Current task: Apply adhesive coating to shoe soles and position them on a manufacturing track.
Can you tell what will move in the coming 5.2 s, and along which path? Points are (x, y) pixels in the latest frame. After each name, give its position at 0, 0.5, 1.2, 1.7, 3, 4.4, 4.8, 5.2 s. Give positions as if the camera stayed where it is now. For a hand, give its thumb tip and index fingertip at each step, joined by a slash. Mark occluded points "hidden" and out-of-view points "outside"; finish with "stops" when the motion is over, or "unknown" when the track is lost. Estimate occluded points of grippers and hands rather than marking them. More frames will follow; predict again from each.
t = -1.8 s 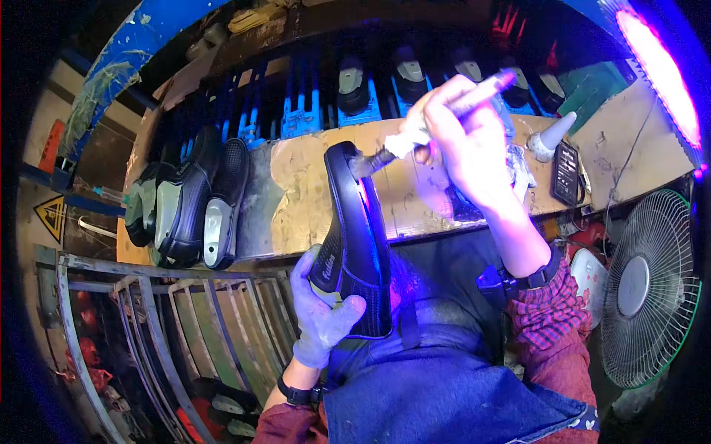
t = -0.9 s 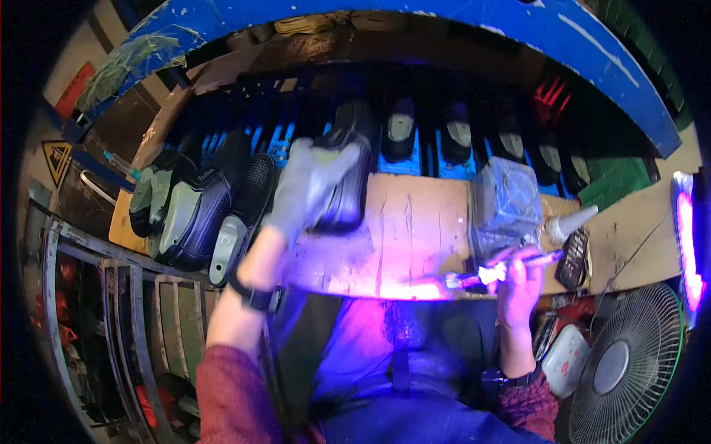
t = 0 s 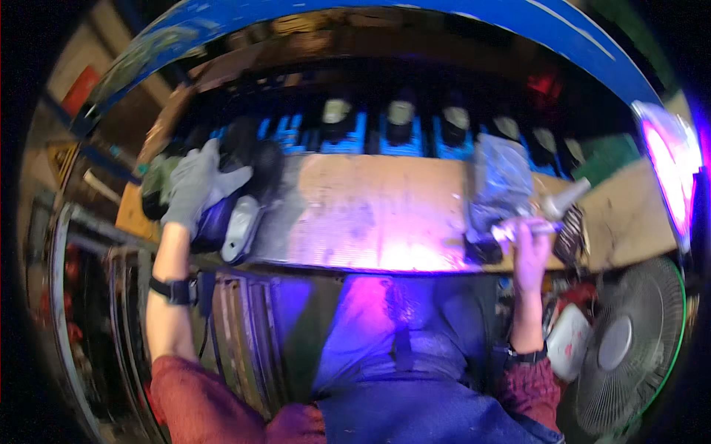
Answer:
adhesive brush with wrapped handle: (517, 231) (508, 232) (507, 229) (432, 212) (468, 295) (486, 264) (519, 238) (531, 237)
black shoe on a last: (217, 183) (386, 204) (340, 221) (373, 302) (376, 301) (387, 284) (385, 288) (390, 276)
left hand: (244, 176)/(215, 146) (380, 240)/(386, 174) (341, 217)/(313, 180) (371, 320)/(361, 285) (361, 286)/(361, 269) (389, 338)/(400, 273) (346, 251)/(383, 257) (360, 280)/(392, 278)
right hand: (522, 222)/(519, 222) (501, 231)/(507, 224) (501, 227)/(506, 224) (429, 202)/(428, 207) (454, 287)/(457, 290) (469, 262)/(471, 264) (516, 229)/(513, 233) (526, 230)/(525, 233)

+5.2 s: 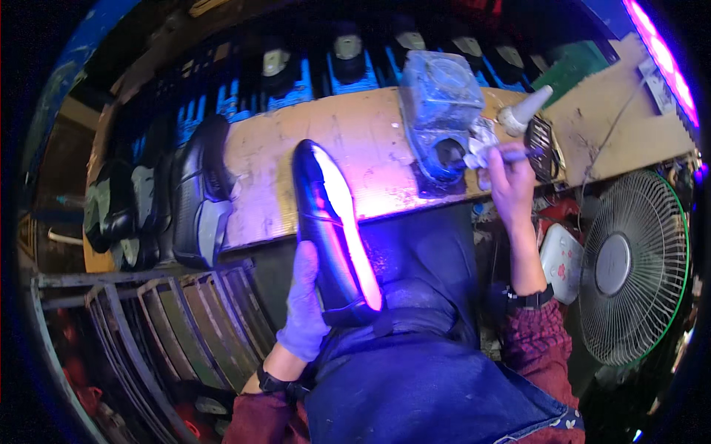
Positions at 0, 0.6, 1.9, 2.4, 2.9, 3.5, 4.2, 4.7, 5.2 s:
adhesive brush with wrapped handle: (494, 157) (350, 119) (326, 247) (415, 125) (481, 143) (483, 142) (471, 152) (463, 155) (458, 150)
black shoe on a last: (337, 233) (340, 236) (258, 292) (258, 220) (209, 54) (204, 91) stops
black shoe on a last: (203, 191) (203, 191) (203, 191) (203, 191) (203, 191) (203, 191) (278, 169) (280, 146) (236, 164)
left hand: (301, 247)/(340, 234) (307, 250)/(339, 239) (305, 266)/(285, 235) (236, 199)/(276, 176) (232, 44)/(222, 41) (201, 63)/(182, 84) (280, 149)/(275, 119) (279, 183)/(271, 108) (277, 190)/(219, 144)
right hand: (486, 149)/(486, 153) (334, 116)/(351, 125) (405, 273)/(395, 232) (397, 135)/(388, 111) (485, 146)/(489, 133) (489, 141)/(489, 132) (463, 153)/(465, 144) (456, 156)/(461, 145) (446, 156)/(454, 146)

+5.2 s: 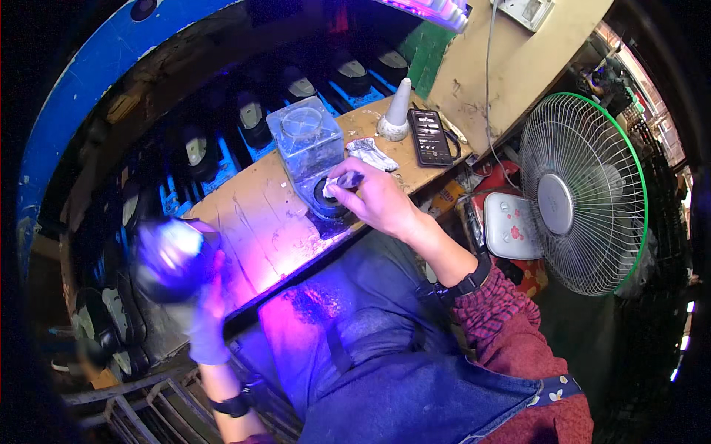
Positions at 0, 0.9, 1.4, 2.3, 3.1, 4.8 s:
adhesive brush with wrapped handle: (341, 183) (239, 216) (265, 251) (319, 345) (265, 246) (269, 248)
black shoe on a last: (176, 261) (273, 321) (271, 321) (241, 312) (262, 310) (270, 289)
left hand: (211, 272)/(161, 247) (302, 350)/(262, 317) (294, 342)/(253, 312) (245, 311)/(204, 284) (292, 354)/(266, 291) (251, 303)/(286, 287)
right hand: (331, 194)/(337, 181) (229, 207)/(244, 210) (252, 251)/(266, 252) (309, 378)/(292, 339) (255, 258)/(259, 234) (259, 247)/(269, 245)

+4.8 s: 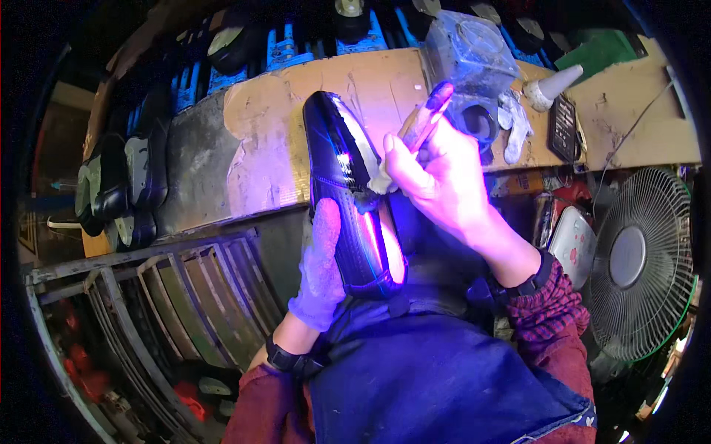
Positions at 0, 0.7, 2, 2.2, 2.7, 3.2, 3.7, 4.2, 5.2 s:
adhesive brush with wrapped handle: (402, 150) (369, 324) (508, 114) (523, 114) (543, 130) (502, 87) (501, 96) stops
black shoe on a last: (353, 198) hidden (165, 48) (191, 31) (208, 54) stops
black shoe on a last: (107, 178) (107, 178) (107, 178) (107, 178) (107, 178) (107, 178) (115, 179) (327, 153) (346, 144)
black shoe on a last: (147, 155) (147, 155) (147, 155) (147, 155) (147, 155) (147, 155) (147, 155) (147, 155) (231, 179)
left hand: (323, 207)/(370, 201) (319, 198)/(332, 168) (203, 36)/(176, 41) (212, 25)/(190, 30) (183, 72)/(160, 71) (109, 180)/(92, 194) (97, 195)/(113, 196) (322, 221)/(286, 199) (214, 197)/(225, 159)
right hand: (387, 142)/(398, 146) (384, 342)/(380, 257) (519, 119)/(517, 108) (530, 114)/(530, 106) (551, 123)/(548, 124) (486, 86)/(503, 92) (341, 144)/(344, 139) (377, 107)/(376, 87) (371, 116)/(361, 93)

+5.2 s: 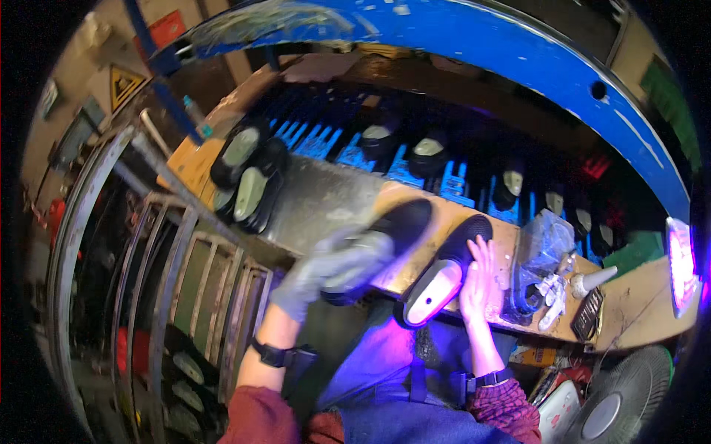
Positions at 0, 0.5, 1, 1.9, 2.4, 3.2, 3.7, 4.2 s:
black shoe on a last: (444, 272) (451, 274) (445, 271) (450, 273) (462, 268) (418, 255) (423, 254) (429, 258)
black shoe on a last: (378, 250) (406, 241) stops
black shoe on a last: (239, 150) (239, 150) (255, 142) (347, 222) stops
black shoe on a last: (259, 185) hidden hidden (279, 192) (299, 212) stops
black shoe on a last: (224, 202) (224, 202) (224, 202) (224, 202) (215, 181) (285, 184) stops
left hand: (363, 253)/(372, 232) (288, 139)/(256, 112) (266, 188)/(244, 145) (282, 202)/(265, 171) (249, 178)/(243, 173) (291, 171)/(301, 153) (282, 173)/(270, 158) (284, 188)/(263, 178)
right hand: (473, 263)/(471, 243) (481, 265)/(479, 246) (477, 262)/(475, 243) (481, 264)/(480, 244) (484, 260)/(483, 241) (441, 250)/(448, 232) (444, 253)/(450, 234) (452, 257)/(458, 239)

